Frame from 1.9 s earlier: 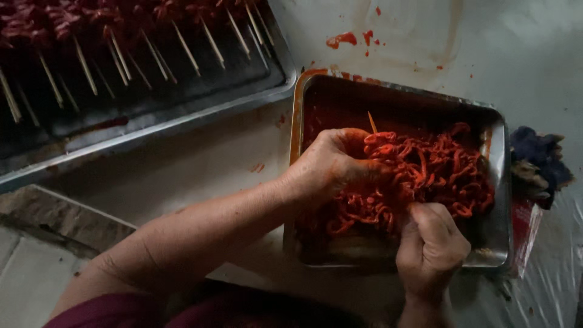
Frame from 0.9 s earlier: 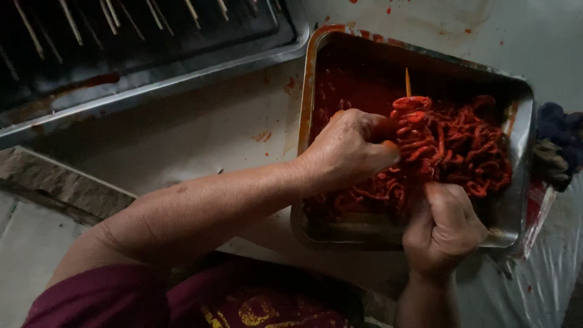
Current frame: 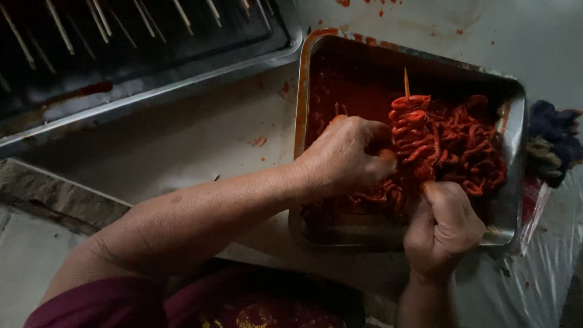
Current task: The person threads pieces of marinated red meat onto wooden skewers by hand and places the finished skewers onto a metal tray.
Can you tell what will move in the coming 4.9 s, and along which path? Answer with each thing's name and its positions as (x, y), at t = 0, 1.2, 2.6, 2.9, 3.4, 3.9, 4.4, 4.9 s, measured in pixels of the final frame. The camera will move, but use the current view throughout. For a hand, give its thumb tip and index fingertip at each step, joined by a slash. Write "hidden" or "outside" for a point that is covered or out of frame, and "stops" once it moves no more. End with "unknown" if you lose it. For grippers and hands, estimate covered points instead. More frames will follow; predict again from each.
wooden skewer threaded with red meat: (414, 135) (446, 142) (400, 140) (400, 140) (397, 138) (395, 145) (400, 149) (417, 138)
left hand: (387, 158)/(390, 145) (360, 109)/(378, 95) (405, 165)/(408, 152) (407, 175)/(413, 154) (409, 178)/(413, 156) (404, 178)/(410, 148) (404, 142)/(405, 126) (412, 178)/(415, 160)
right hand: (432, 192)/(426, 190) (454, 202)/(446, 183) (422, 200)/(413, 197) (419, 200)/(415, 195) (417, 201)/(413, 194) (420, 203)/(416, 195) (422, 203)/(420, 196) (426, 198)/(420, 194)

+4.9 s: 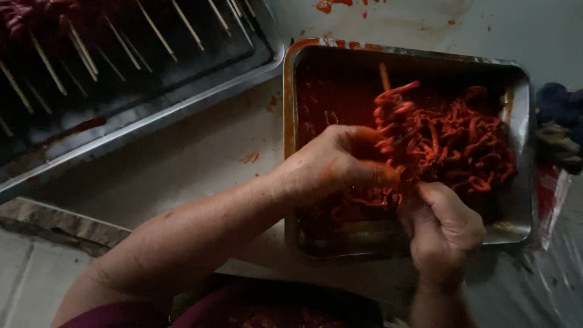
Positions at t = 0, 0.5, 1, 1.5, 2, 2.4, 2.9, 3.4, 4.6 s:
wooden skewer threaded with red meat: (397, 135) (424, 139) (430, 140) (540, 116) (569, 119) (561, 120) (540, 116) (516, 106) (433, 145)
long strand of red marinated meat: hidden hidden hidden hidden hidden (417, 141) (429, 129) (416, 109) (348, 114)
left hand: (394, 176)/(398, 157) (383, 189)/(394, 179) (406, 171)/(402, 126) (351, 54)/(352, 23) (410, 114)/(436, 110) (405, 156)/(388, 126) (445, 82)/(456, 76) (420, 69)/(429, 58) (367, 89)/(361, 81)
right hand: (415, 193)/(409, 190) (443, 202)/(438, 183) (447, 209)/(438, 188) (508, 192)/(499, 178) (532, 181)/(509, 204) (527, 184)/(517, 180) (518, 179)/(507, 175) (506, 176)/(495, 172) (456, 191)/(455, 192)

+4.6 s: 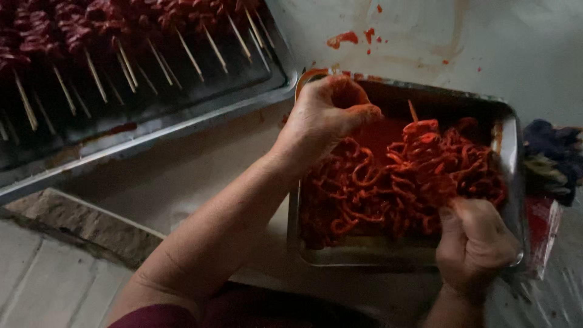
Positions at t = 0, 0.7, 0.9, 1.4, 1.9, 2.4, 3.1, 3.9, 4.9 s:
wooden skewer threaded with red meat: (430, 162) (411, 156) (410, 157) (408, 158) (417, 154) (408, 156) (410, 156) (405, 154) (405, 158)
long strand of red marinated meat: (355, 132) (374, 121) (377, 124) (381, 125) (379, 135) (376, 119) (377, 123) (370, 121) (375, 129)
left hand: (372, 111)/(366, 105) (364, 90)/(374, 98) (370, 98)/(380, 111) (378, 104)/(386, 104) (388, 109)/(384, 137) (374, 99)/(384, 95) (378, 99)/(375, 86) (364, 98)/(367, 87) (379, 117)/(379, 99)
right hand: (452, 203)/(452, 204) (433, 203)/(435, 200) (433, 201)/(434, 199) (442, 201)/(433, 197) (443, 198)/(438, 197) (438, 200)/(432, 200) (435, 200)/(435, 205) (431, 196)/(434, 200) (433, 200)/(429, 203)

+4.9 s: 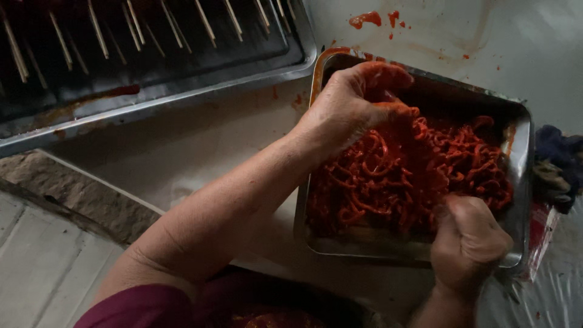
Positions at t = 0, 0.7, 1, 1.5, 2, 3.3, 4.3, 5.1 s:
wooden skewer threaded with red meat: (424, 155) (421, 140) (427, 143) (423, 150) (428, 148) (431, 147) (430, 140) (433, 142)
long strand of red marinated meat: (403, 120) (401, 94) (403, 94) (405, 105) (412, 108) (417, 99) (413, 98) (419, 98)
left hand: (410, 108)/(411, 88) (390, 76)/(403, 79) (396, 76)/(407, 79) (409, 100)/(409, 105) (402, 98)/(407, 93) (407, 85)/(388, 99) (407, 90)/(409, 91) (402, 94)/(408, 81)

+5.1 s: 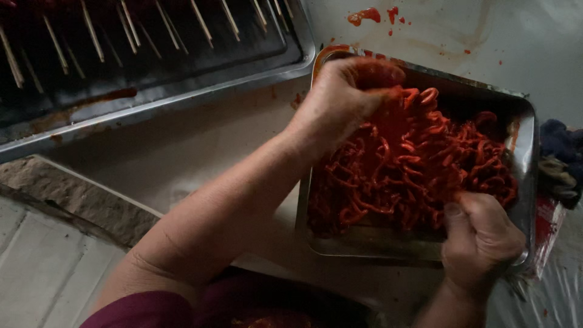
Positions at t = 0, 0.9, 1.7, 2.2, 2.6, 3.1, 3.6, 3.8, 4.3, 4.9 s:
wooden skewer threaded with red meat: (432, 143) (418, 144) (421, 144) (429, 144) (426, 148) (434, 151) (423, 168) (414, 173) (486, 158) (206, 9)
long strand of red marinated meat: (415, 99) (402, 103) (410, 101) (417, 99) (416, 104) (416, 107) hidden hidden hidden hidden
left hand: (398, 95)/(404, 82) (396, 88)/(397, 78) (395, 89)/(402, 87) (397, 105)/(408, 94) (396, 112)/(404, 103) (388, 92)/(403, 88) (407, 109)/(409, 103) (412, 127)/(410, 119) (425, 121)/(430, 121) (418, 177)/(419, 173)
right hand: (454, 199)/(454, 201) (447, 199)/(448, 200) (441, 201)/(444, 203) (452, 207)/(453, 204) (447, 209)/(444, 209) (451, 210)/(451, 209) (458, 204)/(460, 192) (457, 196)/(462, 180) (461, 188)/(470, 164) (290, 74)/(286, 67)

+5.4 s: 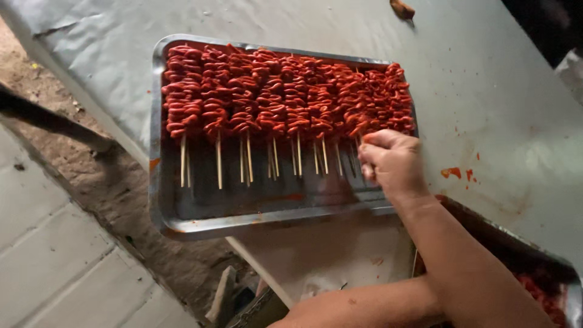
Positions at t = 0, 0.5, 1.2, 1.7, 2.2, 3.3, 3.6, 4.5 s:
wooden skewer threaded with red meat: (355, 108) (365, 102) (390, 106) hidden hidden hidden hidden hidden
glossy piece of red marinated meat: hidden hidden hidden hidden hidden hidden (467, 293) outside
left hand: (468, 289)/(470, 283) (463, 283)/(468, 275) (466, 251)/(478, 238) unknown
right hand: (365, 145)/(359, 142) (361, 143)/(355, 144) (465, 186)/(471, 175) outside outside outside outside outside

